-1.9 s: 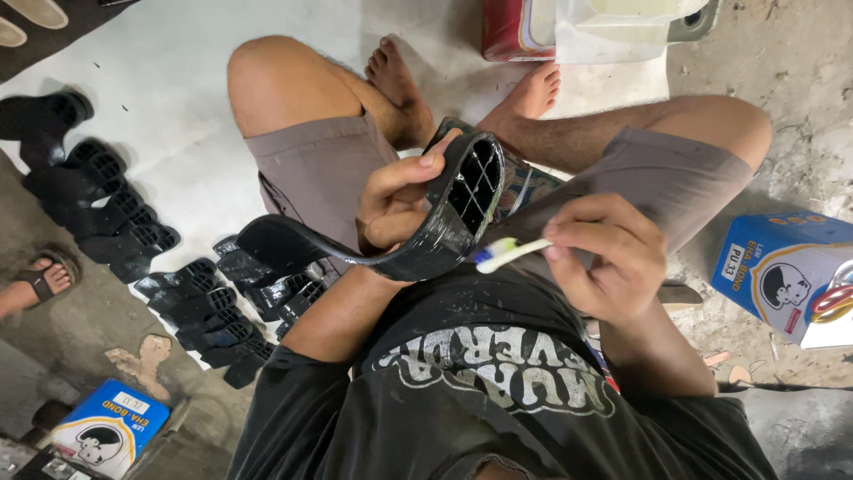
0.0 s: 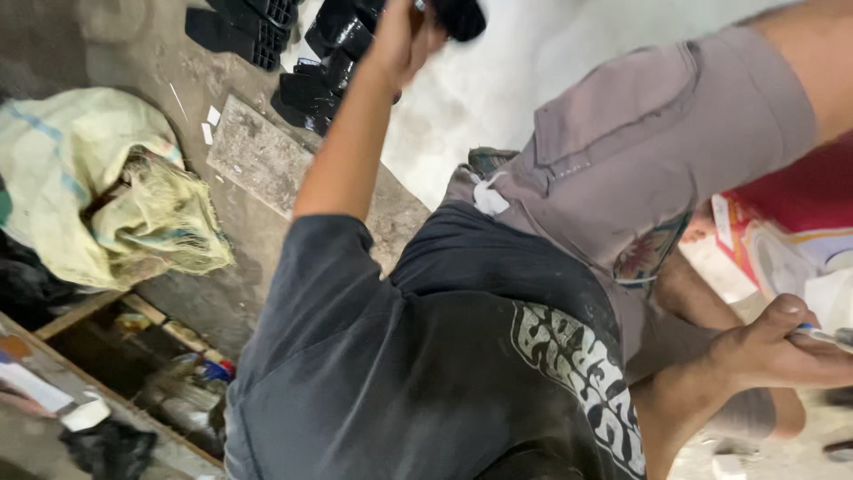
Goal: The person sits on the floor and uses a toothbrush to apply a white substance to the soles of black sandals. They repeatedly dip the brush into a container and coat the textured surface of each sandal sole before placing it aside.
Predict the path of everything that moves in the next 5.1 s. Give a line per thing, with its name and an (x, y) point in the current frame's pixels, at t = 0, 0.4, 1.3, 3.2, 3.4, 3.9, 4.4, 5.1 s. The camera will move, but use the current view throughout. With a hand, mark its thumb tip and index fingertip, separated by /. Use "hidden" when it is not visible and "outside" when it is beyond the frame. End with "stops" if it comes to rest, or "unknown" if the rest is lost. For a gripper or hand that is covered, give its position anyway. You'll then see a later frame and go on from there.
white and blue toothbrush: (826, 337) (810, 312) (658, 447) hidden outside outside outside outside
black sandal sole: (456, 16) (372, 91) hidden hidden hidden hidden hidden hidden
stack of black sandal soles: hidden hidden (646, 458) hidden outside outside stops
black sandal sole: hidden hidden hidden hidden hidden hidden outside (679, 376)
left hand: outside (376, 38)/(392, 61) outside outside outside outside outside (746, 361)/(724, 388)
right hand: (787, 310)/outside (763, 276)/outside (649, 428)/(637, 429) unknown

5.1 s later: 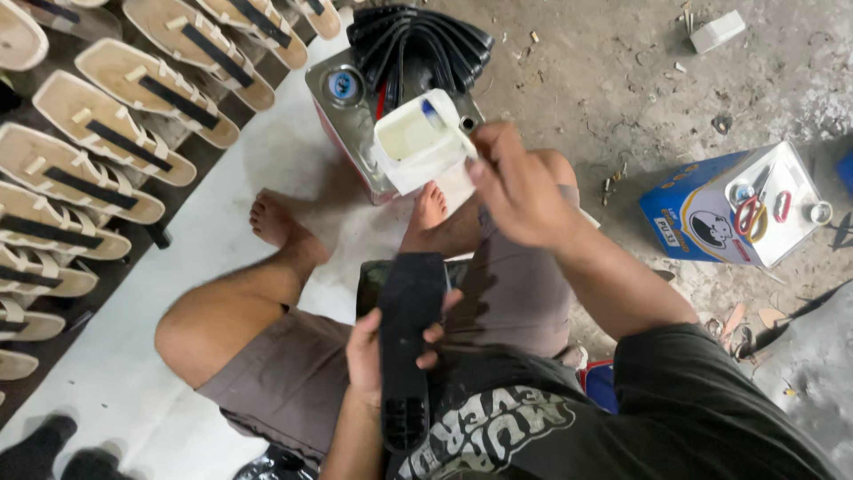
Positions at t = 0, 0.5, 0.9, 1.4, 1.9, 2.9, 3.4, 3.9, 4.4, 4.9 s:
white and blue toothbrush: (460, 136) (432, 130) (438, 121) (400, 235) (389, 224) (411, 226) (412, 288) (401, 283) (392, 278) (384, 270)
black sandal sole: (408, 347) (398, 347) (361, 331) (383, 318) (381, 331) (365, 336) (358, 328) (375, 314) (365, 290) (364, 296)
left hand: (375, 311)/(429, 281) (362, 316)/(406, 283) (279, 317)/(353, 266) (289, 311)/(367, 248) (290, 325)/(367, 269) (265, 343)/(352, 274) (265, 341)/(347, 279) (294, 335)/(359, 282) (270, 334)/(347, 262) (271, 341)/(342, 263)
right hand: (470, 170)/(470, 148) (444, 125)/(434, 118) (463, 125)/(453, 118) (414, 245)/(405, 236) (413, 233)/(404, 226) (441, 230)/(430, 224) (439, 268)/(427, 269) (447, 122)/(448, 126) (411, 278)/(403, 271) (407, 267)/(396, 265)

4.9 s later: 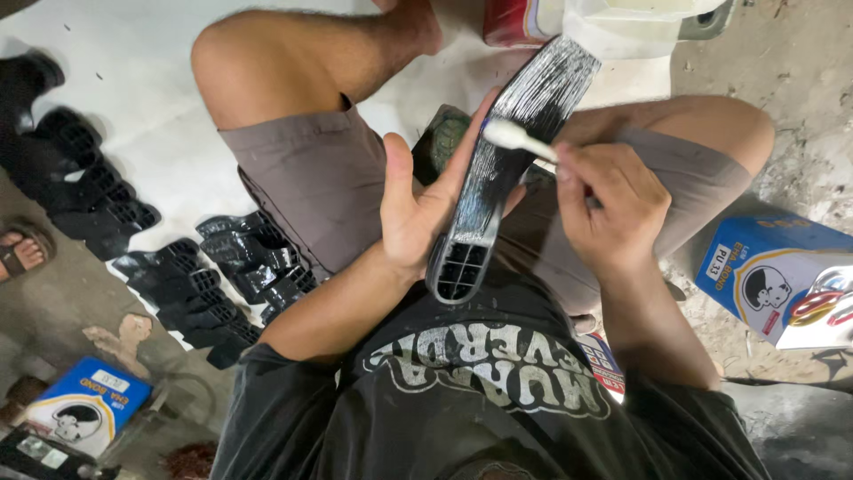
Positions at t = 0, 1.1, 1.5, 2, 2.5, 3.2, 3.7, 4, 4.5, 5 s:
white and blue toothbrush: (538, 148) (559, 208) (676, 50) (712, 28) (579, 155) (573, 168) (531, 231) (528, 171) (541, 97) (538, 95)
black sandal sole: (503, 163) (475, 109) (470, 84) (449, 55) (481, 72) (344, 180) (407, 243) (406, 242) (91, 155) (229, 172)
left hand: (374, 138)/(496, 103) (370, 122)/(481, 78) (459, 174)/(484, 131) (426, 166)/(464, 121) (463, 189)/(487, 138) (488, 210)/(453, 129) (485, 178)/(456, 173) (471, 175)/(437, 163) (230, 148)/(180, 117) (232, 180)/(236, 161)
right hand: (565, 164)/(563, 154) (513, 246)/(521, 197) (657, 84)/(685, 60) (735, 44)/(734, 33) (593, 171)/(600, 155) (599, 173)/(610, 168) (557, 220)/(563, 213) (553, 169)/(560, 157) (553, 123)/(557, 110) (544, 116)/(545, 106)

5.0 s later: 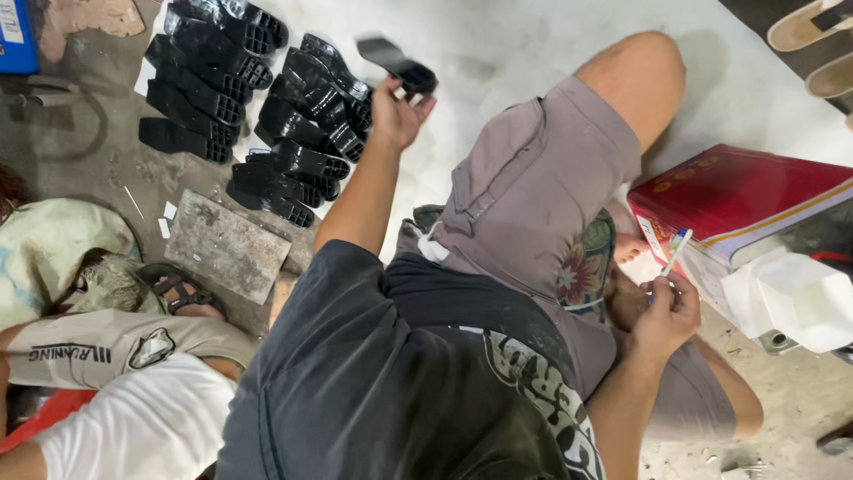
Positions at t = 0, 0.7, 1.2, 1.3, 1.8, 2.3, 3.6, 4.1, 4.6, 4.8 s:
white and blue toothbrush: (670, 263) outside outside outside outside outside (697, 310) (810, 343) outside outside
black sandal sole: (397, 64) (381, 43) stops
black sandal sole: hidden hidden hidden hidden hidden hidden (642, 385) (602, 315) (597, 292) (615, 271)
left hand: (397, 73)/(412, 64) (528, 29)/outside (635, 152)/(640, 126) (639, 168)/(649, 145) (655, 174)/(663, 154) (657, 169)/(663, 147) (629, 448)/(633, 396) (657, 284)/(664, 323) (651, 255)/(654, 278) (657, 200)/(670, 249)
right hand: (660, 279)/(666, 274) (819, 327)/(825, 332) outside outside outside outside (691, 320)/(657, 322) (783, 362)/(795, 363) outside outside

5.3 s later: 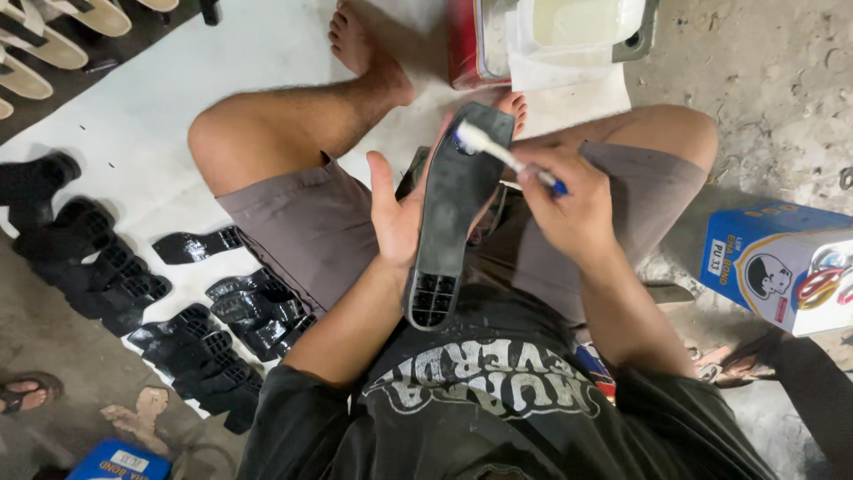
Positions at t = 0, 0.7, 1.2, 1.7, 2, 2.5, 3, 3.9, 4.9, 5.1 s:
white and blue toothbrush: (509, 159) (503, 154) (490, 191) (547, 138) (503, 235) (496, 214) (489, 195) (472, 220) (517, 159) (609, 42)
black sandal sole: (454, 213) (439, 221) (421, 224) (432, 230) (425, 213) (443, 221) (449, 172) (440, 168) (431, 134) (420, 160)
left hand: (360, 156)/(457, 116) (335, 175)/(449, 146) (303, 185)/(441, 149) (317, 186)/(457, 160) (315, 178)/(436, 159) (355, 194)/(444, 181) (331, 170)/(444, 128) (308, 187)/(423, 121) (431, 212)/(444, 160) (413, 205)/(422, 170)
right hand: (525, 174)/(525, 155) (532, 170)/(528, 163) (520, 197)/(531, 206) (583, 157)/(578, 141) (546, 219)/(538, 218) unknown

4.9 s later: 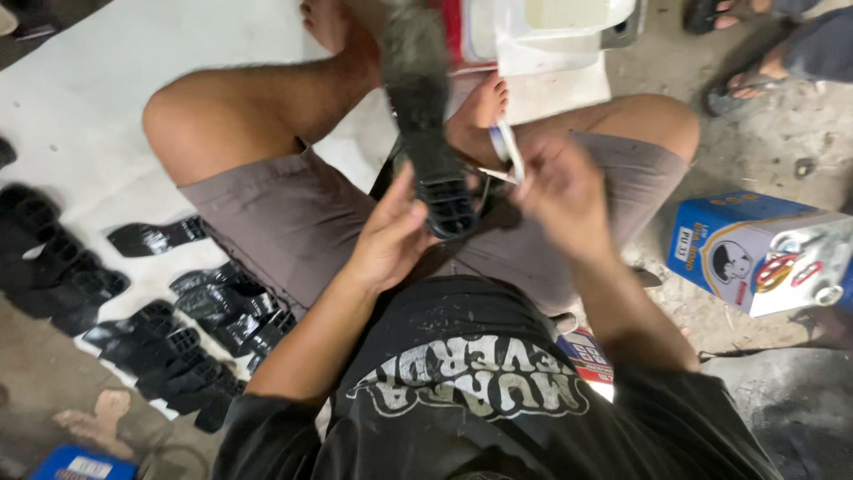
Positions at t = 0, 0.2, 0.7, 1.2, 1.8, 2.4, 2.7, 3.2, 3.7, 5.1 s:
white and blue toothbrush: (510, 149) (607, 28) (614, 95) (499, 168) (504, 175) (466, 215) (479, 170) (473, 112) (477, 127) outside
black sandal sole: (424, 120) (410, 148) (382, 107) (410, 115) (291, 188) (384, 266) (365, 269) (170, 167) (158, 208) (158, 208)
left hand: (422, 204)/(434, 148) (401, 196)/(410, 159) (385, 192)/(398, 159) (403, 203)/(412, 164) (431, 220)/(401, 150) (428, 208)/(408, 198) (429, 211)/(396, 187) (157, 188)/(160, 168) (175, 209)/(182, 201) (512, 68)/(515, 32)
right hand: (521, 176)/(525, 153) (602, 48)/(601, 27) (606, 97)/(604, 85) (519, 176)/(519, 167) (522, 178)/(528, 175) (494, 204)/(498, 199) (496, 176)/(500, 171) (498, 126)/(497, 119) (495, 141)/(496, 132) outside

